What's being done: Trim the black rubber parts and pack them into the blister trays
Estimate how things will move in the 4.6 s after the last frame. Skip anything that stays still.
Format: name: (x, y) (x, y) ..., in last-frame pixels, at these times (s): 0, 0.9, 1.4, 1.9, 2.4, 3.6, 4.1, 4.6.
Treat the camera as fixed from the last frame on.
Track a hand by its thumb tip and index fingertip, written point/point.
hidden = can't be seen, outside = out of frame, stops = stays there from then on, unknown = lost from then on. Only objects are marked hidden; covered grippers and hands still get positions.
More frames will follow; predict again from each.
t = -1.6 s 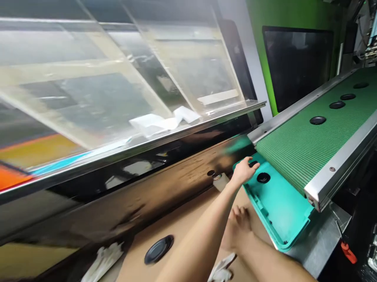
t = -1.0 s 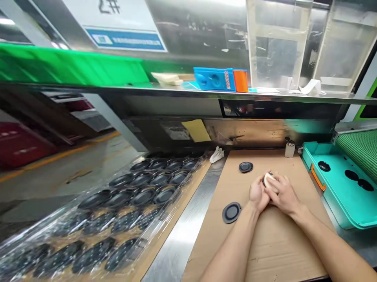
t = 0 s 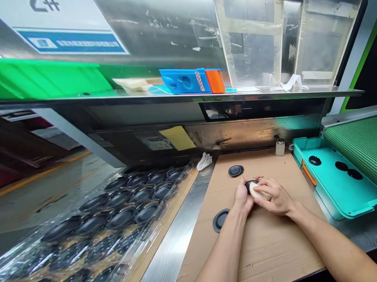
black oval rubber part: (260, 188) (257, 186) (258, 179) (259, 183) stops
cream half-round sponge: (256, 190) (263, 183) (262, 182) (263, 174) (264, 175) (267, 181) (283, 177) (291, 183)
small white cloth: (273, 204) (273, 204) (273, 204) (273, 204) (273, 204) (273, 204) (273, 204) (268, 186)
right hand: (257, 200)/(252, 191) (264, 188)/(261, 179) (263, 189)/(260, 181) (261, 187)/(257, 180) (262, 185)/(259, 178) (266, 180)/(264, 177) (282, 178)/(282, 178) (267, 186)/(263, 183)

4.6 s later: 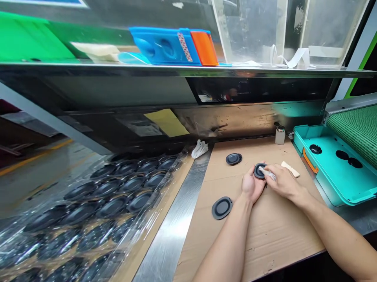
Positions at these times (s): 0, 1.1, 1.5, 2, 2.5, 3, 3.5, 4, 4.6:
cream half-round sponge: (290, 168) (290, 168) (290, 168) (290, 168) (290, 168) (290, 168) (290, 168) (290, 168) (278, 162)
small white cloth: (268, 174) (263, 164) (261, 168) (267, 166) (261, 168) (268, 167) (266, 167) (273, 163) (276, 199)
left hand: (255, 165)/(263, 161) (259, 166)/(266, 165) (259, 167)/(266, 165) (257, 165)/(265, 163) (258, 166)/(265, 166) (257, 166)/(264, 164) (257, 167)/(265, 164) (256, 167)/(265, 164) (247, 164)/(256, 159)
right hand: (267, 174)/(263, 170) (262, 173)/(262, 176) (263, 172)/(262, 174) (269, 167)/(266, 165) (267, 172)/(265, 174) (268, 170)/(267, 170) (266, 172)/(264, 173) (274, 167)/(272, 169) (277, 169)/(276, 161)

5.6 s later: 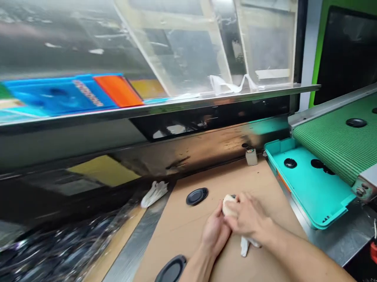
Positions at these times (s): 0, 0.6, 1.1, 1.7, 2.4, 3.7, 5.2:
black oval rubber part: (232, 199) (232, 204) (216, 202) (213, 206) (233, 216) (237, 216) (227, 201)
cream half-round sponge: (229, 205) (244, 189) (257, 188) (257, 188) (257, 188) (257, 188) (222, 214)
small white cloth: (247, 244) (247, 244) (242, 251) (233, 216) hidden hidden (263, 210)
left hand: (226, 201)/(234, 192) (225, 200)/(233, 191) (207, 200)/(217, 192) (204, 199)/(219, 196) (222, 195)/(238, 212) (231, 197)/(241, 220) (218, 198)/(229, 194)
right hand: (229, 212)/(232, 204) (242, 200)/(244, 196) (239, 225)/(246, 221) (239, 211)/(243, 214) (235, 205)/(235, 206) (238, 206)/(241, 210) (227, 216)/(224, 210)

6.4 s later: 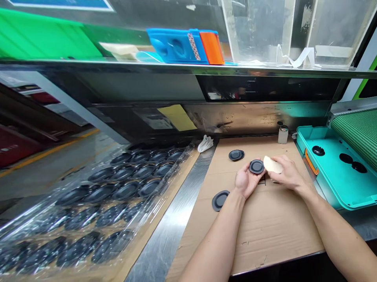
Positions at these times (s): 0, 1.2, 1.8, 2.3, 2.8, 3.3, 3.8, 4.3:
cream half-round sponge: (272, 165) (286, 162) stops
small white cloth: hidden (274, 178) (282, 123) (275, 123) (242, 165) (246, 164) (249, 159) (246, 170)
right hand: (273, 171)/(271, 159) (277, 176)/(276, 174) (288, 127)/(284, 125) (283, 128)/(282, 126) (252, 173)/(249, 167) (254, 168)/(254, 171) (256, 167)/(255, 170) (258, 172)/(257, 175)

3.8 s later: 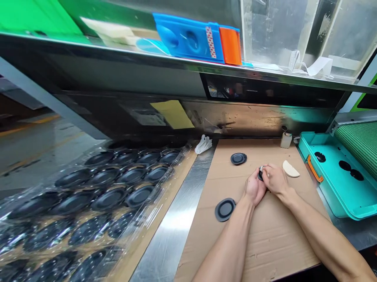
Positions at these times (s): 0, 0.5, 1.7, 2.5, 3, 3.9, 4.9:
black oval rubber part: (260, 175) (260, 172) (260, 171) (261, 173) (268, 174) (262, 178) hidden
cream half-round sponge: (290, 168) (290, 168) (268, 169) (267, 170) (294, 163) stops
small white cloth: (262, 168) (258, 177) (299, 194) stops
left hand: (259, 169)/(266, 166) (259, 170)/(266, 166) (256, 168)/(264, 165) (261, 169)/(268, 166) (277, 176)/(268, 163) (270, 177)/(266, 175) unknown
right hand: (262, 174)/(260, 177) (264, 179)/(262, 182) (266, 180)/(262, 175) (268, 179)/(265, 170) (292, 164)/(294, 158) (291, 165)/(294, 160) (289, 169)/(290, 165)

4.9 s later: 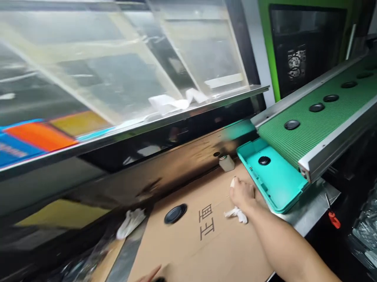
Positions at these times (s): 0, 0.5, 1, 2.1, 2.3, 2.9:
black oval rubber part: (292, 125) (292, 124) (222, 196) (186, 221) (188, 220) (185, 220)
small white cloth: (237, 214) (237, 214) (237, 214) (189, 214) (193, 214) (198, 235)

